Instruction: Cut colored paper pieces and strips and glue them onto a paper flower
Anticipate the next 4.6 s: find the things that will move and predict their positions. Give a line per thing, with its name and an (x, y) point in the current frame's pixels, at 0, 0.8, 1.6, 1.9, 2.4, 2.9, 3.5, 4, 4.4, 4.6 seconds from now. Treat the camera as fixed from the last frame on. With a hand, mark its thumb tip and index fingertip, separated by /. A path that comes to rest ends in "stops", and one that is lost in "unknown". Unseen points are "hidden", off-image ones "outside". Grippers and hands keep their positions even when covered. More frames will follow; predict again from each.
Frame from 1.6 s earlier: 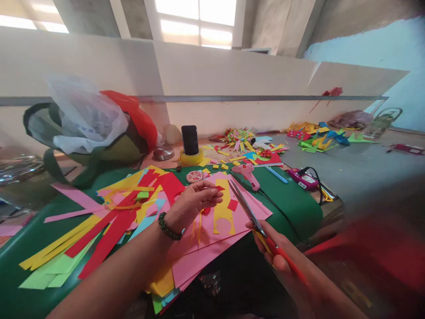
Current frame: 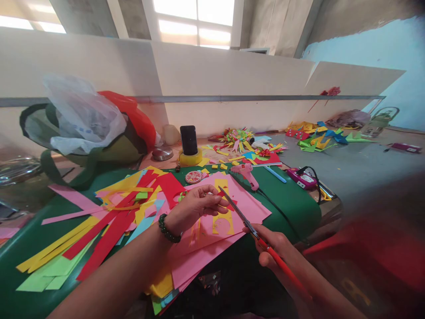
scissors with red and yellow handles: (254, 232) (244, 211) (244, 219) (261, 229) (258, 237) (259, 237) (259, 237) (263, 207) (260, 206) (264, 207)
small rounded red paper piece: (221, 193) (230, 221) (227, 207) (223, 200) (223, 200) (223, 201) (223, 202) (220, 194) (217, 190) (218, 191)
left hand: (226, 197)/(216, 197) (236, 227)/(226, 223) (231, 205)/(224, 207) (227, 202)/(222, 206) (228, 204)/(223, 208) (229, 206)/(224, 209) (228, 204)/(224, 208) (223, 197)/(219, 196) (221, 193)/(216, 194) (221, 193)/(215, 193)
right hand: (263, 259)/(242, 240) (234, 222)/(231, 204) (229, 247)/(229, 207) (273, 266)/(251, 234) (263, 274)/(250, 246) (258, 273)/(252, 246) (255, 262)/(255, 248) (261, 216)/(262, 208) (257, 223)/(253, 209) (270, 222)/(250, 209)

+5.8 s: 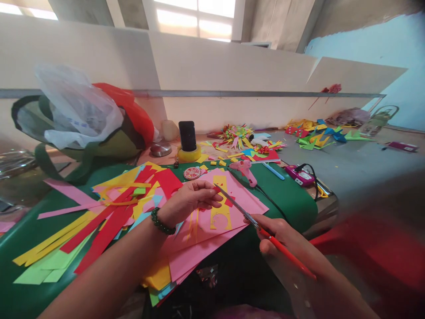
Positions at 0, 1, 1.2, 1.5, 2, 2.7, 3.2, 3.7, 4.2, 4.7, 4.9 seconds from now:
scissors with red and yellow handles: (254, 222) (255, 219) (256, 224) (256, 228) (257, 226) (236, 199) (240, 198) (255, 219) (250, 221) (254, 218) (257, 217)
small rounded red paper piece: (218, 189) (219, 195) (220, 196) (220, 200) (219, 202) (225, 211) (226, 204) (220, 194) (219, 190) (219, 192) (219, 195)
left hand: (221, 191)/(214, 192) (223, 196)/(218, 195) (224, 199)/(220, 199) (225, 207)/(221, 207) (227, 207)/(220, 209) (232, 220)/(224, 223) (229, 209)/(226, 208) (223, 195)/(218, 197) (223, 192)/(217, 194) (222, 193)/(216, 194) (224, 197)/(213, 195)
right hand: (257, 243)/(243, 228) (268, 254)/(243, 221) (262, 255)/(244, 229) (249, 255)/(244, 231) (253, 249)/(248, 232) (228, 211)/(224, 194) (227, 207)/(228, 189) (266, 245)/(241, 220) (262, 245)/(248, 239) (266, 241)/(242, 226) (274, 245)/(246, 224)

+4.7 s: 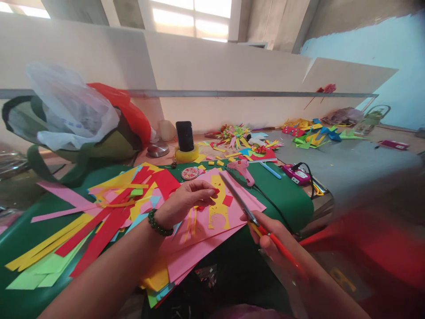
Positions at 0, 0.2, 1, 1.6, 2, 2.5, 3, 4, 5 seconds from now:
scissors with red and yellow handles: (251, 217) (254, 215) (249, 225) (239, 192) (234, 195) (237, 198) stops
small rounded red paper piece: (216, 191) (217, 195) (214, 193) (210, 184) (208, 181) (198, 174) (202, 175) (204, 176) (206, 174)
left hand: (220, 193)/(214, 194) (221, 197)/(210, 195) (220, 199)/(215, 198) (214, 186)/(214, 189) (212, 182)/(212, 185) (205, 174)/(207, 178) (206, 178)/(205, 177) stops
right hand: (263, 239)/(240, 225) (270, 243)/(244, 223) (244, 247)/(243, 234) (242, 199)/(239, 189) (226, 185)/(226, 184) (202, 173)/(198, 177) (201, 177)/(201, 179) (203, 177)/(206, 172) (208, 175)/(208, 166)

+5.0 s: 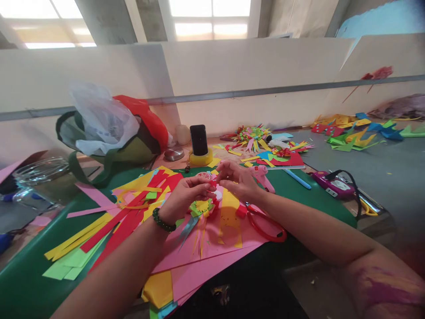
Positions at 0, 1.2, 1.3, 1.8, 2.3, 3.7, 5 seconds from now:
small rounded red paper piece: (213, 184) (215, 185) (215, 185) (213, 184) (212, 184) (303, 195) (303, 195)
small red paper rectangle: (241, 212) (241, 212) (241, 212) (241, 212) (241, 212) (230, 228) (237, 224)
left hand: (216, 186)/(213, 185) (217, 186)/(211, 188) (218, 186)/(211, 189) (219, 186)/(213, 189) (221, 186)/(213, 186) (217, 220)/(233, 225) (226, 230)/(235, 236)
right hand: (218, 183)/(219, 172) (215, 185)/(216, 175) (216, 181)/(216, 174) (212, 184)/(214, 176) (215, 185)/(214, 177) (240, 238)/(234, 241) (243, 221)/(241, 227)

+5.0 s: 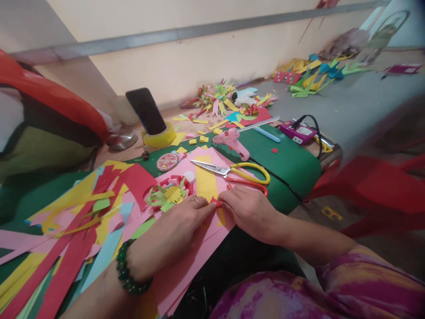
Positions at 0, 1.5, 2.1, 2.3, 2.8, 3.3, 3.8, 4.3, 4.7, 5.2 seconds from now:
scissors with red and yellow handles: (228, 173) (228, 173) (228, 173) (228, 173) (228, 173) (228, 173) (232, 175) (261, 206) (257, 230) (260, 234)
small red paper rectangle: (216, 204) (217, 203) (212, 204) (210, 201) (203, 194) (195, 188) (187, 184) (187, 186) (195, 199) (198, 202)
left hand: (205, 216)/(217, 217) (202, 219)/(208, 226) (196, 199)/(207, 184) (202, 199)/(204, 186) (210, 205)/(202, 204) (200, 197)/(192, 196) (192, 193)/(184, 191) (187, 199)/(182, 194) (198, 211)/(196, 207) (201, 212)/(198, 210)
right hand: (222, 199)/(222, 204) (230, 206)/(231, 212) (222, 202)/(211, 197) (217, 199)/(204, 190) (206, 200)/(204, 173) (221, 193)/(217, 174) (242, 187)/(233, 163) (355, 314)/(241, 196) outside/(245, 222) (281, 309)/(248, 233)

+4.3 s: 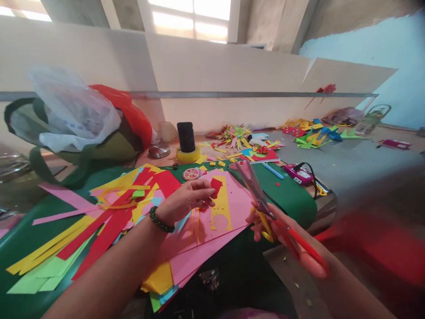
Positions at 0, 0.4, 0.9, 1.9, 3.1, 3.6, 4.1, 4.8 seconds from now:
scissors with red and yellow handles: (263, 208) (258, 231) (260, 233) (263, 214) (235, 193) (260, 226) (257, 226) (267, 213)
small red paper rectangle: (216, 187) (219, 196) (221, 200) (220, 201) (222, 202) (219, 192) stops
left hand: (218, 192)/(210, 193) (224, 200)/(218, 203) (225, 202)/(219, 206) (226, 200)/(216, 196) (227, 202)/(221, 203) (224, 193)/(217, 196) (225, 196)/(219, 200) (223, 197)/(217, 197)
right hand: (308, 264)/(250, 205) (276, 296)/(249, 229) (269, 275)/(250, 237) (273, 239)/(246, 213) (224, 203)/(226, 186) (258, 260)/(247, 226) (252, 256)/(249, 235) (283, 235)/(251, 214)

